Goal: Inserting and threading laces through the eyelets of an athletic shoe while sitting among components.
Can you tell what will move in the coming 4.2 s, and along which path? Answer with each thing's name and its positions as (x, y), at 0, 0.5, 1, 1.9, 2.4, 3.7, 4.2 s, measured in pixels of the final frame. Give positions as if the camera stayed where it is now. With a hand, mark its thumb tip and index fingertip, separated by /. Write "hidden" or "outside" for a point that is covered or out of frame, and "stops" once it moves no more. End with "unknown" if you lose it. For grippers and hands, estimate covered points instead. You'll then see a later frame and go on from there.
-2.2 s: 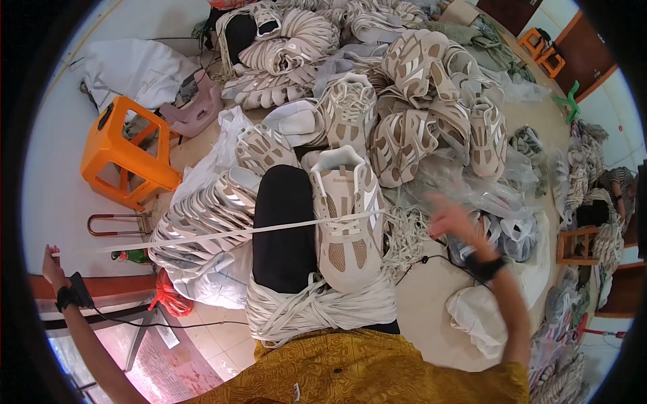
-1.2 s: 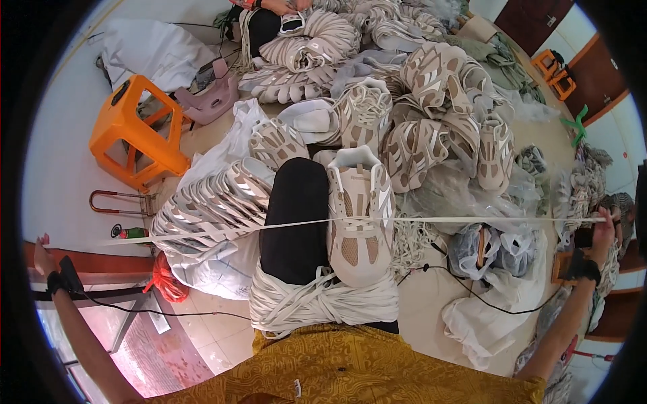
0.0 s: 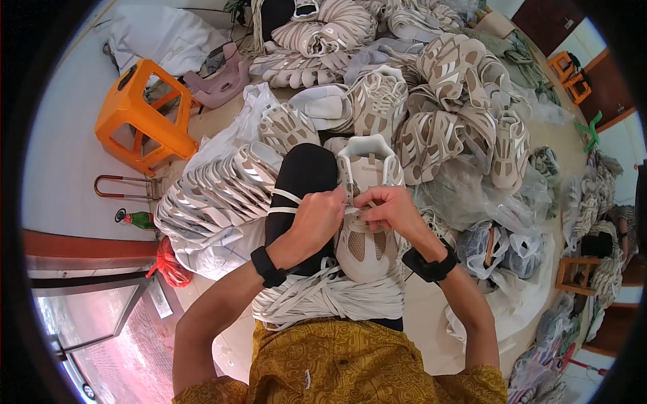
flat off-white shoelace: (352, 212) (357, 215) (362, 215) (367, 218) (361, 215) (364, 203) (360, 206)
left hand: (342, 204)/(340, 202) (342, 210)/(344, 208) (342, 203)/(338, 201) (369, 202)/(370, 202) (344, 209)/(337, 214) (291, 188)/(297, 180) (346, 201)/(348, 198)
right hand: (363, 215)/(358, 205) (361, 216)/(354, 210) (389, 217)/(386, 213) (385, 213)/(389, 211) (378, 214)/(377, 191) (468, 191)/(468, 179) (375, 204)/(371, 194)

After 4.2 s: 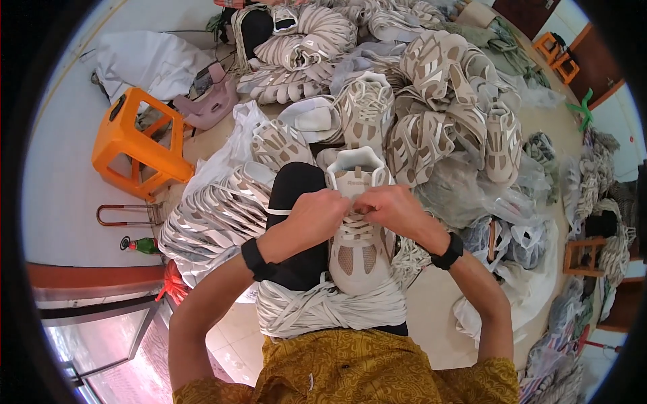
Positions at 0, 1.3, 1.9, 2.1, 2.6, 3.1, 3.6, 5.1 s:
flat off-white shoelace: (353, 218) (358, 216) (355, 214) (356, 214) (352, 214) (332, 210) (356, 213) (355, 223)
left hand: (339, 215)/(340, 212) (309, 214)/(315, 204) (268, 194)/(270, 187) (274, 189)/(278, 181) (148, 159)/(155, 150) (90, 209)/(90, 201) (263, 174)/(270, 171) (345, 208)/(338, 206)
right hand: (368, 215)/(363, 205) (400, 210)/(398, 206) (405, 219)/(403, 211) (401, 217)/(398, 214) (531, 147)/(524, 131) (617, 203)/(613, 195) (454, 179)/(448, 153) (378, 221)/(379, 219)

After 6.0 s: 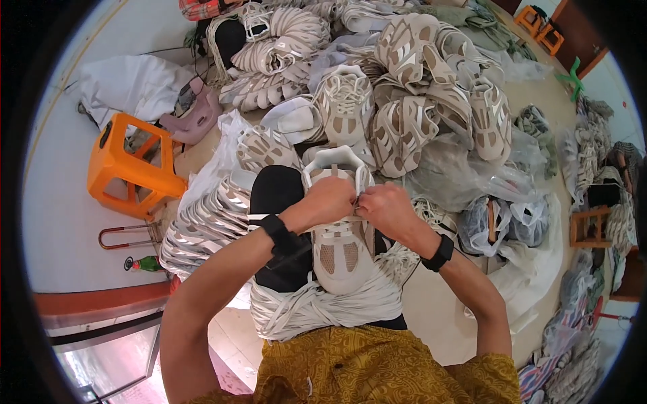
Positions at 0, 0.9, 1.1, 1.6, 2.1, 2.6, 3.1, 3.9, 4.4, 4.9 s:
flat off-white shoelace: (339, 224) (319, 213) (329, 207) (332, 205) (333, 209) (333, 206) (334, 205) (292, 200) (322, 209) (322, 211)
left hand: (346, 205)/(346, 204) (145, 149)/(161, 128) (109, 192)/(110, 181) (115, 197)/(118, 194) (305, 203)/(309, 194) (287, 203)/(287, 199) (308, 202)/(309, 176) (97, 185)/(101, 187) (130, 190)/(139, 195) (116, 195)/(120, 195)
right hand: (364, 210)/(361, 203) (429, 142)/(419, 147) (534, 122)/(526, 117) (550, 132)/(544, 130) (355, 207)/(353, 204) (360, 203)/(359, 202) (426, 154)/(425, 154) (293, 198)/(276, 173) (518, 80)/(513, 67) (616, 181)/(611, 171)

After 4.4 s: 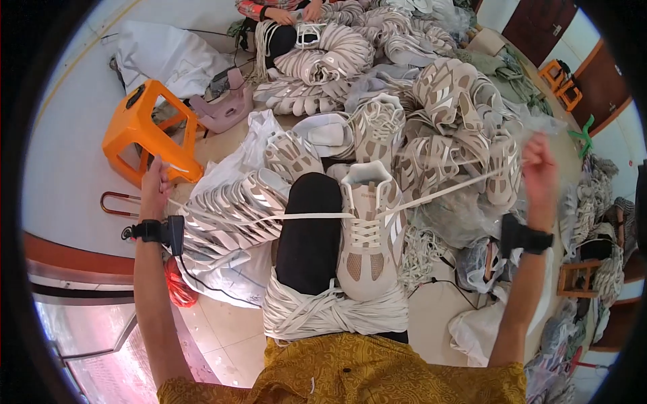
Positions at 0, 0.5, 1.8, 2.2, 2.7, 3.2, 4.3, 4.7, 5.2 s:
left hand: (154, 156)/(163, 164) (137, 157)/(141, 158) (346, 215)/(356, 217) (352, 212)/(355, 211) (351, 204)/(355, 203) (364, 212)/(365, 208) (356, 211)/(358, 211) (351, 210)/(353, 209) (358, 217)/(361, 215)
right hand: (541, 141)/(539, 129) (609, 236)/(606, 227) (376, 222)/(371, 216) (379, 225)/(379, 222) (380, 217)/(383, 216) (388, 220)/(391, 222) (378, 221)/(379, 218) stops

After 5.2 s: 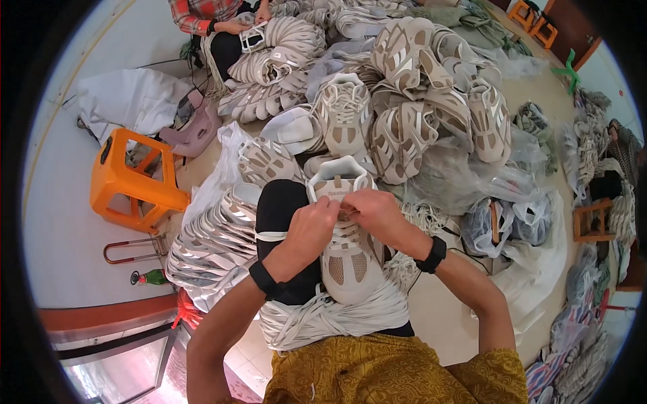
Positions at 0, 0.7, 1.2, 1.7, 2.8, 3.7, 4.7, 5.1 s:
flat off-white shoelace: (344, 225) (347, 226) (343, 226) (343, 232) (345, 228) (342, 227) (333, 218) (329, 218)
left hand: (330, 216)/(333, 213) (338, 214)/(341, 207) (328, 209)/(331, 202) (328, 232)/(331, 219) (331, 213)/(337, 204) (329, 214)/(329, 213) (79, 233)/(77, 232) (87, 224)/(85, 224)
right hand: (350, 214)/(349, 211) (353, 213)/(352, 206) (347, 210)/(340, 196) (334, 212)/(334, 201) (355, 210)/(352, 210) (361, 215)/(357, 210) (556, 132)/(550, 125) (591, 157)/(589, 155)

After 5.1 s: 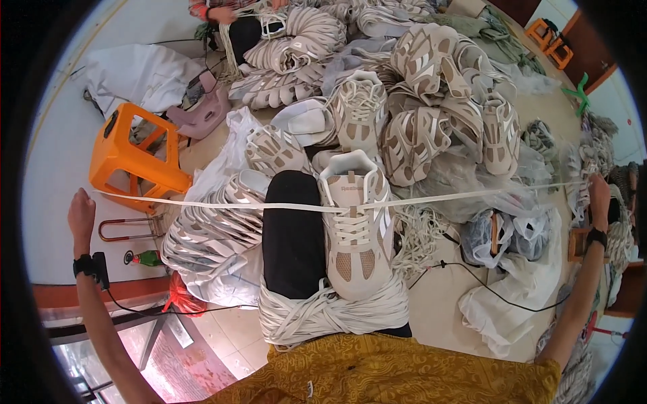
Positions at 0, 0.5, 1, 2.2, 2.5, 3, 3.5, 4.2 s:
left hand: (84, 200)/(81, 199) (252, 197)/(255, 185) (335, 215)/(335, 212) (338, 211)/(342, 208) (337, 210)/(333, 206) (331, 209)/(336, 207) (340, 210)/(338, 211) (336, 211)/(336, 208)
right hand: (594, 181)/(593, 179) (511, 178)/(511, 180) (361, 199)/(354, 196) (341, 202)/(338, 195) (345, 215)/(332, 194) (353, 203)/(353, 199) stops

